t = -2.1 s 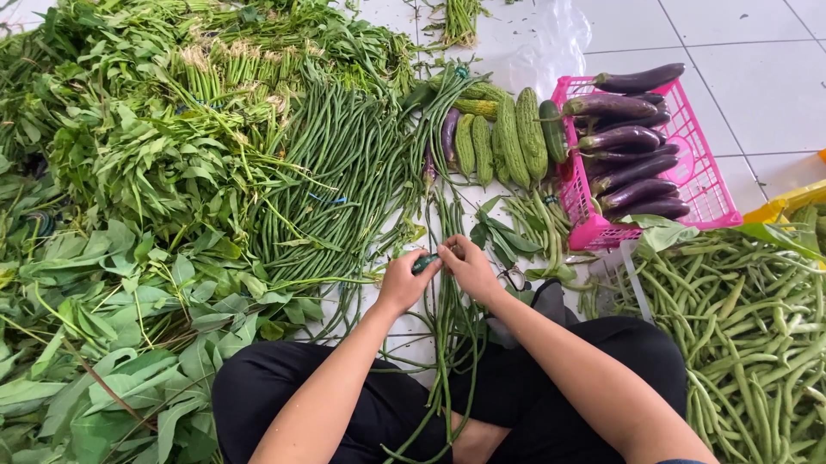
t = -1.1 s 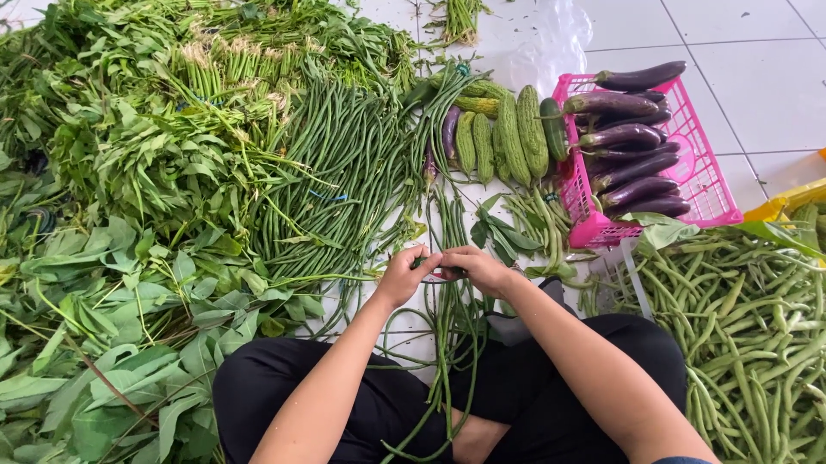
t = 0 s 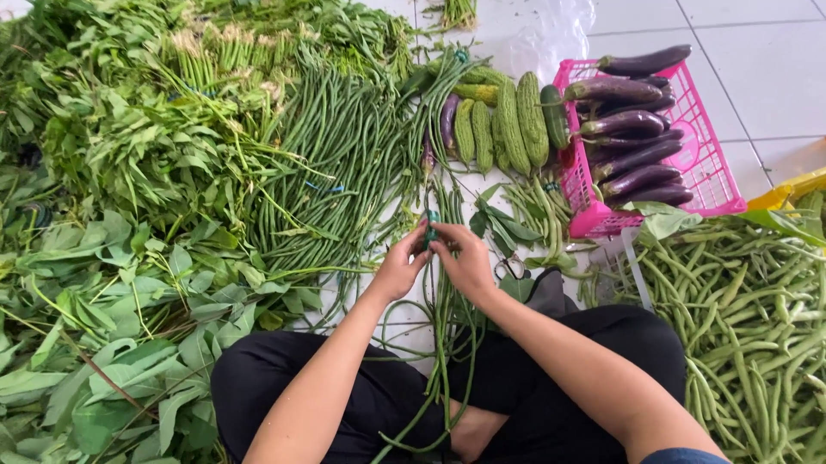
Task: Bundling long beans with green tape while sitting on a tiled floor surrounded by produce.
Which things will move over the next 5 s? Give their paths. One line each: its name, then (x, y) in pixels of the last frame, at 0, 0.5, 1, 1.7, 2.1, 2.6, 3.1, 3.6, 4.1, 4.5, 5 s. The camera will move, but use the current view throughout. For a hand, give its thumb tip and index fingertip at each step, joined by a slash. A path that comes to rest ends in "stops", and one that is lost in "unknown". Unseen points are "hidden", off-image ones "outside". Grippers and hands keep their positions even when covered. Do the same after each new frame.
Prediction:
roll of green tape: (430, 229) (429, 225) (426, 229) (433, 226) (434, 227) (445, 242) (439, 237) (426, 235) (431, 240) (440, 240) (429, 240)
left hand: (432, 256)/(437, 232) (432, 248)/(429, 226) (440, 260)/(434, 227) (435, 255)/(432, 223) (423, 240)/(431, 221) (425, 238)/(439, 233) (429, 244)/(433, 243) (396, 223)/(408, 241) (427, 243)/(423, 250) (426, 243)/(433, 244) (450, 265)/(431, 256)
right hand: (431, 247)/(430, 226) (436, 242)/(434, 228) (441, 240)/(441, 238) (437, 237)/(442, 227) (449, 222)/(449, 202) (453, 235)/(448, 219) (456, 236)/(452, 221) (444, 235)/(442, 226) (442, 247)/(439, 219) (448, 244)/(437, 229) (445, 236)/(436, 237)

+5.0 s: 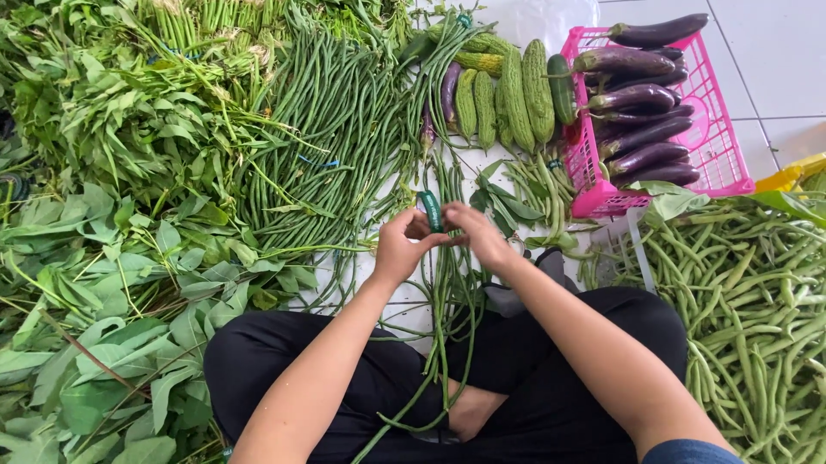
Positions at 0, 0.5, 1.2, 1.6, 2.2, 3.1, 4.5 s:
roll of green tape: (431, 213) (428, 217) (437, 215) (432, 229) (436, 216) (433, 222) (440, 253)
left hand: (453, 239)/(433, 229) (453, 240)/(434, 232) (444, 225)/(437, 217) (438, 212)/(438, 222) (439, 213)/(437, 216) (437, 209)/(430, 224) (437, 237)/(429, 246)
right hand: (449, 209)/(438, 209) (437, 231)/(420, 205) (452, 211)/(444, 207) (451, 215)/(445, 210) (449, 212)/(450, 212) (446, 214)/(442, 210) (446, 241)/(436, 227)

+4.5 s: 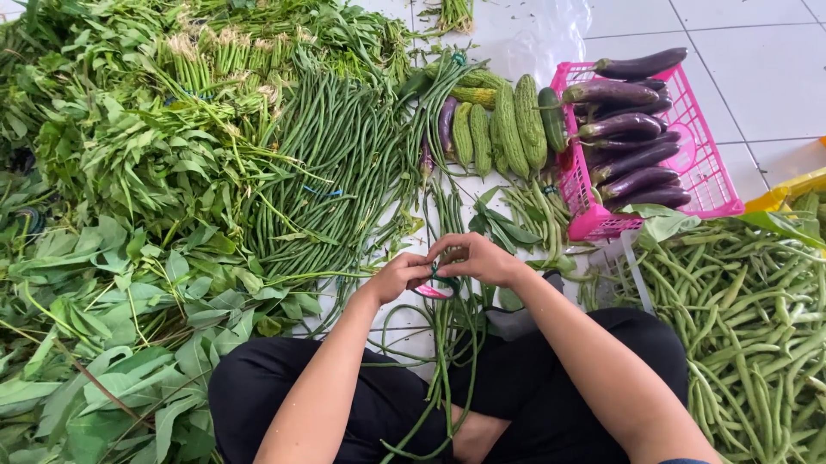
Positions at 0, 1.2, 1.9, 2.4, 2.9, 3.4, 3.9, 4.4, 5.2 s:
roll of green tape: (435, 285) (440, 275) (447, 265) (449, 263) (447, 263) (447, 259) (446, 261) (436, 259) (435, 265)
left hand: (432, 270)/(425, 279) (432, 257)/(437, 256) unknown
right hand: (440, 274)/(430, 260) (437, 259)/(435, 252) (437, 253)/(437, 247) (440, 251)/(441, 246) (439, 254)/(440, 248) (440, 251)/(443, 246) (444, 247)/(447, 242) (444, 250)/(446, 245) (440, 254)/(443, 250)

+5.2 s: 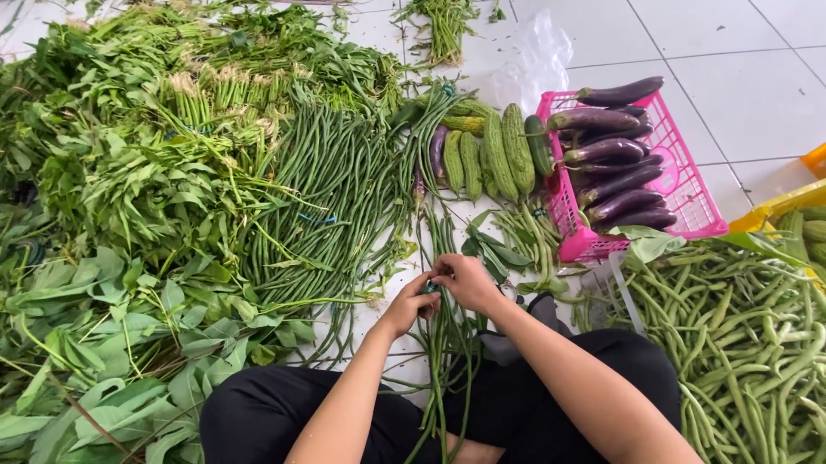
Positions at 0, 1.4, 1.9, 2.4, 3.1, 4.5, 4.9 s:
roll of green tape: (430, 293) (417, 301) (417, 313) (418, 323) (416, 334) stops
left hand: (438, 295)/(444, 278) (421, 286)/(428, 283) (432, 302)/(426, 280) (436, 320)/(431, 282) (436, 323)/(433, 281) (438, 325)/(439, 285) (440, 322)/(441, 284)
right hand: (434, 282)/(436, 278) (444, 263)/(445, 260) (440, 264)/(442, 259) (439, 273)/(440, 269) (436, 274)/(437, 271) (443, 273)/(443, 264) (445, 268)/(444, 267)

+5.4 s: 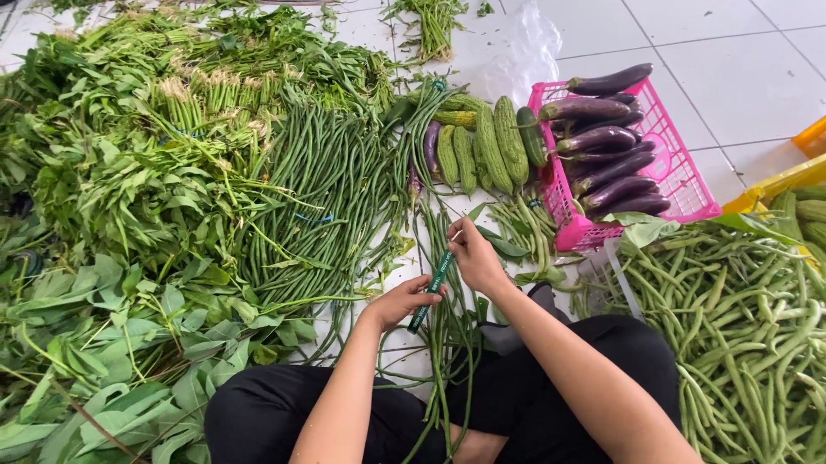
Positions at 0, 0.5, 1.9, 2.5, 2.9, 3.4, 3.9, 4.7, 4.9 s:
roll of green tape: (418, 317) (428, 312) (432, 325) (432, 333) (427, 322) (426, 329) (420, 327) (426, 334) (427, 334)
left hand: (439, 299)/(441, 289) (449, 292)/(451, 287) (451, 327)/(447, 262) (445, 333)/(445, 266) (446, 318)/(430, 256) (445, 323)/(439, 263) (446, 323)/(439, 278) (443, 334)/(447, 273) (442, 336)/(446, 274)
right hand: (451, 246)/(450, 237) (462, 244)/(457, 236) (452, 257)/(454, 236) (455, 248)/(456, 225) (470, 252)/(473, 247) (442, 263)/(442, 254) (450, 260)/(450, 254) stops

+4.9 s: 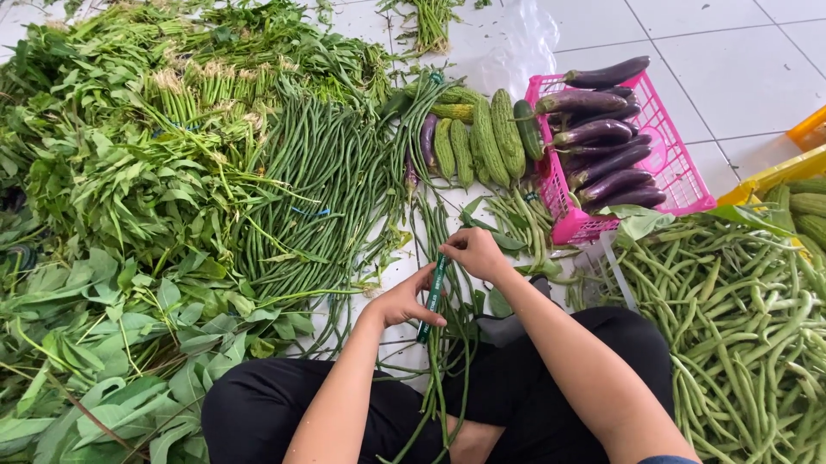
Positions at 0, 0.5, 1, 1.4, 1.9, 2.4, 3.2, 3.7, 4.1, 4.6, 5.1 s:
black-handled scissors: hidden hidden hidden hidden hidden (496, 273) (458, 278) (453, 285) (449, 284) (445, 286) (465, 261)
left hand: (439, 330)/(444, 268) (440, 328)/(441, 265) (444, 319)/(440, 258) (440, 304)/(425, 249) (441, 302)/(424, 251) (438, 300)/(421, 246) (439, 298)/(414, 249) (444, 308)/(424, 251) (444, 310)/(425, 250) (444, 307)/(420, 249) (442, 298)/(411, 248)
right hand: (445, 251)/(447, 252) (445, 249)/(449, 249) (493, 269)/(498, 274) (491, 266)/(496, 264) (492, 264)/(496, 263) (494, 268)/(490, 264) (463, 297)/(463, 280) (462, 301)/(458, 286) (462, 296)/(456, 284) (459, 291)/(451, 283) (479, 269)/(471, 261)

